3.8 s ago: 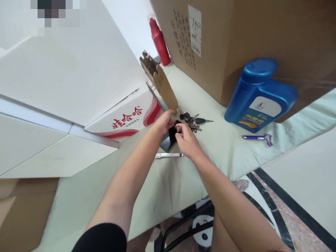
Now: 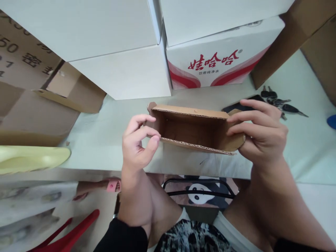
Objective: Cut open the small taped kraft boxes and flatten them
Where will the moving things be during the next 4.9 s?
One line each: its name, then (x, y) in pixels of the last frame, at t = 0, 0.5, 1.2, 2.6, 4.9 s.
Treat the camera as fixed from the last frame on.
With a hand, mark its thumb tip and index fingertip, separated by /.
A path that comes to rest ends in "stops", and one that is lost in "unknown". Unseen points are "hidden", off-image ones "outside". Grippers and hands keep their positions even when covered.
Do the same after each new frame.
small taped kraft box: (194, 130) (195, 124) (196, 131) (196, 130) (213, 148)
left hand: (159, 135)/(161, 139) (147, 127)/(154, 127) (155, 141)/(166, 127) (174, 128)/(154, 107) unknown
right hand: (239, 126)/(229, 138) (243, 129)/(235, 135) (231, 139)/(230, 114) (216, 135)/(212, 124) (239, 115)/(232, 114)

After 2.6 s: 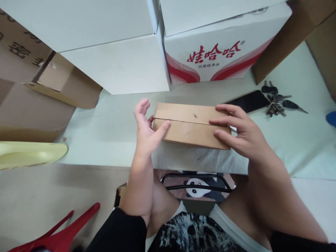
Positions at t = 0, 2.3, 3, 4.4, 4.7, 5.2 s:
small taped kraft box: (193, 126) (211, 144) (210, 141) (204, 144) stops
right hand: (213, 131)/(210, 120) (238, 111)/(231, 110) (250, 119)/(246, 106) (226, 129)/(226, 135) (226, 129)/(226, 133) (219, 147)/(210, 142)

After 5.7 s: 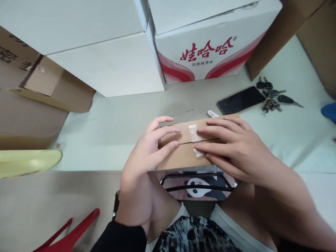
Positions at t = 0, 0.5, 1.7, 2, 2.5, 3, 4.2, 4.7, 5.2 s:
white utility knife: (213, 114) (213, 114) (279, 132) (263, 130) (262, 133) (261, 134) (261, 136) (261, 150) (262, 149)
left hand: (178, 142)/(181, 135) (194, 148)/(200, 144) (190, 150)/(201, 149) (191, 151)/(202, 150) (190, 151)/(201, 149) (192, 151)/(202, 150) (192, 150)/(201, 142) (194, 151)/(202, 149) (193, 151)/(202, 148)
right hand: (207, 152)/(194, 150) (252, 113)/(246, 121) (243, 131)/(249, 135) (216, 138)/(219, 140) (216, 141)/(216, 140) (217, 138)/(218, 136) (215, 140)/(215, 138) (220, 143)/(219, 146) (221, 142)/(222, 147)

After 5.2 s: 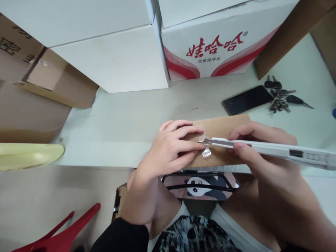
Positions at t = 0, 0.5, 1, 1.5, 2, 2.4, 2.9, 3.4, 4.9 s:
white utility knife: (273, 150) (275, 148) (272, 154) (272, 154) (272, 150) (273, 148) (267, 157) (262, 158) (257, 159)
right hand: (229, 142)/(230, 147) (230, 139)/(233, 146) (227, 145)/(227, 149) (224, 146)/(224, 148) (226, 143)/(227, 146) (231, 146)/(230, 145) (225, 146)/(224, 151) (224, 145)/(221, 150) (222, 146)/(218, 150)

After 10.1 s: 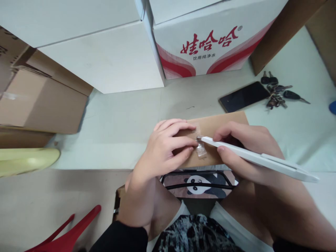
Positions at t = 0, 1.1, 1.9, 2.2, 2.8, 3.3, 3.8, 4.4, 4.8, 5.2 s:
white utility knife: (257, 158) (258, 158) (258, 157) (258, 157) (259, 158) (263, 156) (264, 155) (276, 154) (261, 155) (254, 156)
right hand: (220, 146)/(218, 150) (220, 145)/(219, 149) (221, 143)/(219, 150) (221, 143)/(220, 150) (221, 144)/(220, 150) (224, 143)/(224, 149) (225, 142)/(225, 149) (229, 142)/(229, 149) (222, 147)/(224, 153) (221, 149)/(218, 152)

